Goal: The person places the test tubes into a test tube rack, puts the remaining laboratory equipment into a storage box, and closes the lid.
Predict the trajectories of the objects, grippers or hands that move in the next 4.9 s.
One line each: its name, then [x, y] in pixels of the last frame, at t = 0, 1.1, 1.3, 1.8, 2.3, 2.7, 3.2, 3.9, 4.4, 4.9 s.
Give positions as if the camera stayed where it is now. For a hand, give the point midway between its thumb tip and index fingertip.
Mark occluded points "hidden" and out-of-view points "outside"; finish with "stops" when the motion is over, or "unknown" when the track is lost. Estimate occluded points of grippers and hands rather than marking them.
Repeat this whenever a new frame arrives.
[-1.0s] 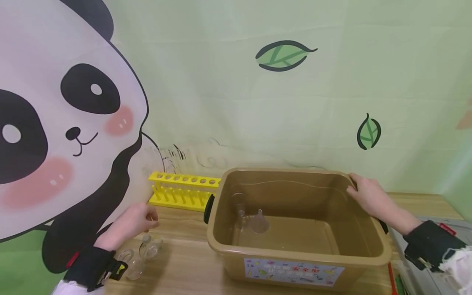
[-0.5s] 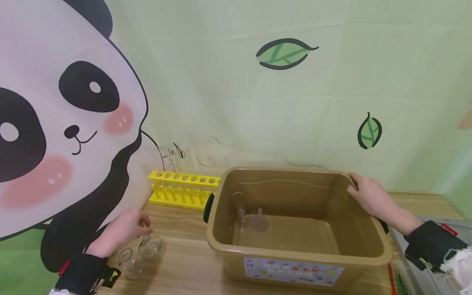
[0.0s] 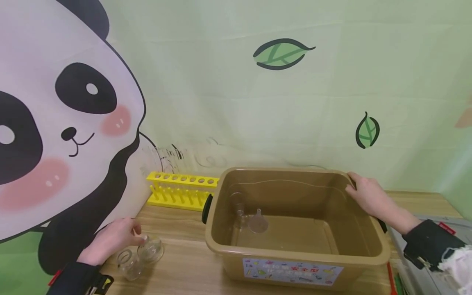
small glass conical flask: [129, 265] [129, 265] [129, 265] [130, 265] [130, 255] [129, 246] [129, 242] [152, 208] [183, 193] [215, 191]
left hand: [148, 231] [138, 248] unknown

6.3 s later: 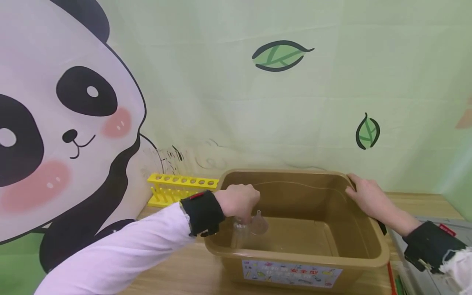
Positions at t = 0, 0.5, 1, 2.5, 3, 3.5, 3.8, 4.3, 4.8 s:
small glass conical flask: [240, 233] [239, 239] [241, 242] hidden [233, 242] stops
left hand: [243, 209] [242, 220] [246, 223] [252, 220] [250, 228] [254, 214] [250, 207] [238, 195] [219, 190]

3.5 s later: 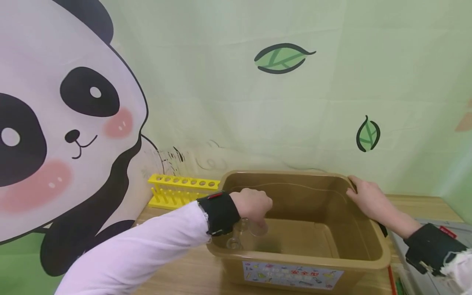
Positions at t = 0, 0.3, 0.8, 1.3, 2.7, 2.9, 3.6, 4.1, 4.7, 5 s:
left hand: [256, 215] [252, 208] [239, 196] [220, 191] [175, 215] [170, 220] [158, 227] [156, 232] [155, 236] [155, 236]

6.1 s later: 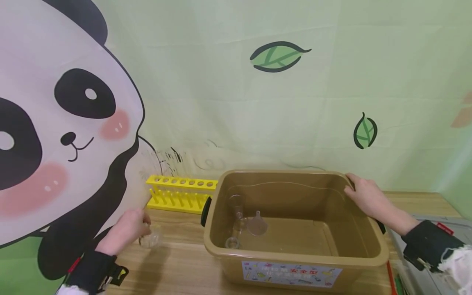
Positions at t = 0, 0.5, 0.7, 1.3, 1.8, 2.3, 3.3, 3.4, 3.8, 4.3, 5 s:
glass alcohol lamp: [150, 237] [157, 221] [162, 214] [177, 200] [193, 192] [216, 187] [249, 208] [250, 210] [258, 223] [260, 231] [257, 241]
left hand: [155, 223] [162, 210] [165, 204] [178, 191] [194, 183] [217, 178] [249, 192] [250, 194] [258, 206] [260, 213] [259, 229]

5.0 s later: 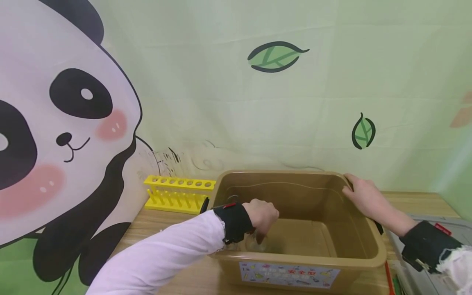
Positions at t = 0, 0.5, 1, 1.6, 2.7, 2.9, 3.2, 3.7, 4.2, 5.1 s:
left hand: [257, 229] [255, 234] [256, 227] [258, 228] [249, 241] [248, 242] [247, 240] [248, 241] [248, 241] [256, 229]

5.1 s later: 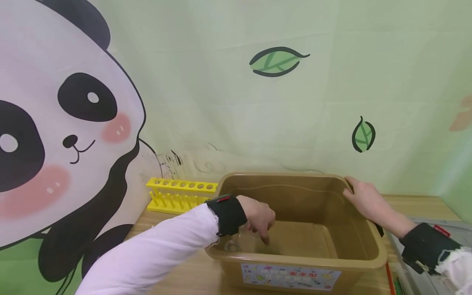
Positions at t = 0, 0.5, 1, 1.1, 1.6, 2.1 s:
left hand: [258, 231] [253, 203] [232, 188] [229, 187] [223, 191] [219, 192]

